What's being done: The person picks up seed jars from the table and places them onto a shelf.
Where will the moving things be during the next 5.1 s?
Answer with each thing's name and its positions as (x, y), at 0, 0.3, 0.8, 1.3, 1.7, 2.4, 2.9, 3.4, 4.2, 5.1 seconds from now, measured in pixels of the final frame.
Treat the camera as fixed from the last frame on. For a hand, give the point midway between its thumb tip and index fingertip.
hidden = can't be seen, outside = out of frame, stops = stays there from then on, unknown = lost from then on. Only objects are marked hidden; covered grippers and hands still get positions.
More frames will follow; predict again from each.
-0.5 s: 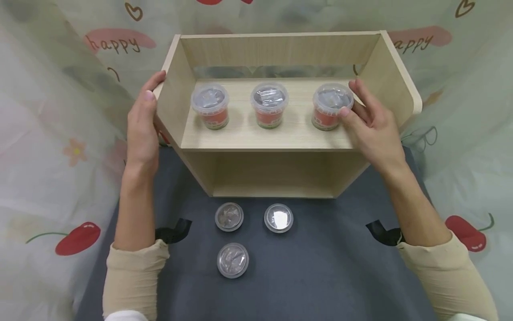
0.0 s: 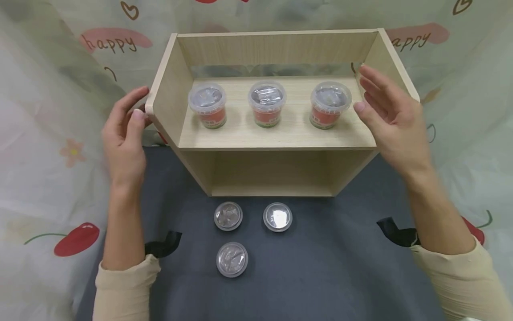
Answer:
left hand: (149, 102) (147, 115) (152, 146) (175, 184) (191, 203) (209, 231) (222, 243) (228, 248) (237, 254) (239, 255)
right hand: (355, 90) (373, 88) (410, 80) (407, 85) (401, 90) stops

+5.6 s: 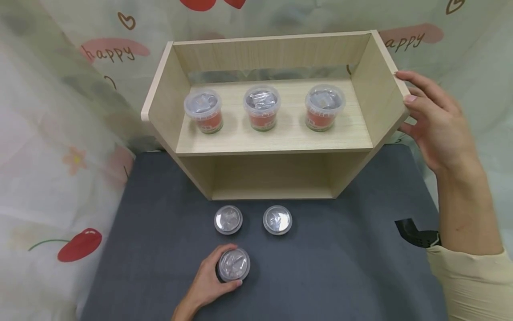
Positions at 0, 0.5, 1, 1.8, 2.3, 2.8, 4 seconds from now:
clear plastic seed jar with foil lid: (234, 266) (231, 253) (228, 238) (227, 209) (229, 194) (231, 185) (230, 186)
left hand: (240, 260) (237, 248) (232, 233) (229, 207) (229, 192) (230, 183) (230, 184)

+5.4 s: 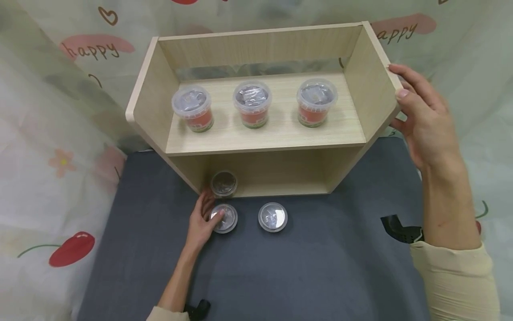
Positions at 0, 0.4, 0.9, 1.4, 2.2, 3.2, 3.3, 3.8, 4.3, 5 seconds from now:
clear plastic seed jar with foil lid: (224, 218) (224, 218) (224, 218) (224, 218) (237, 214) (252, 187) (255, 186) (263, 182) stops
left hand: (217, 199) (220, 208) (225, 215) (226, 215) (238, 211) (252, 186) (254, 185) (262, 181) stops

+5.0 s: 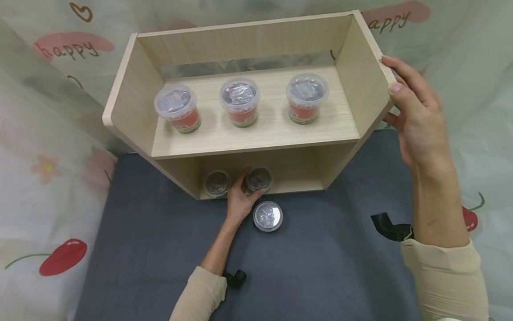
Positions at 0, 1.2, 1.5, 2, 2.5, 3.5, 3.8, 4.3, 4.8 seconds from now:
plastic jar of dark seeds with foil lid: (268, 216) (268, 216) (268, 216) (268, 216) (268, 216) (270, 215) (277, 213) (289, 204) (297, 194)
left hand: (258, 178) (250, 179) (246, 187) (251, 200) (260, 212) (268, 214) (276, 210) (288, 201) (296, 192)

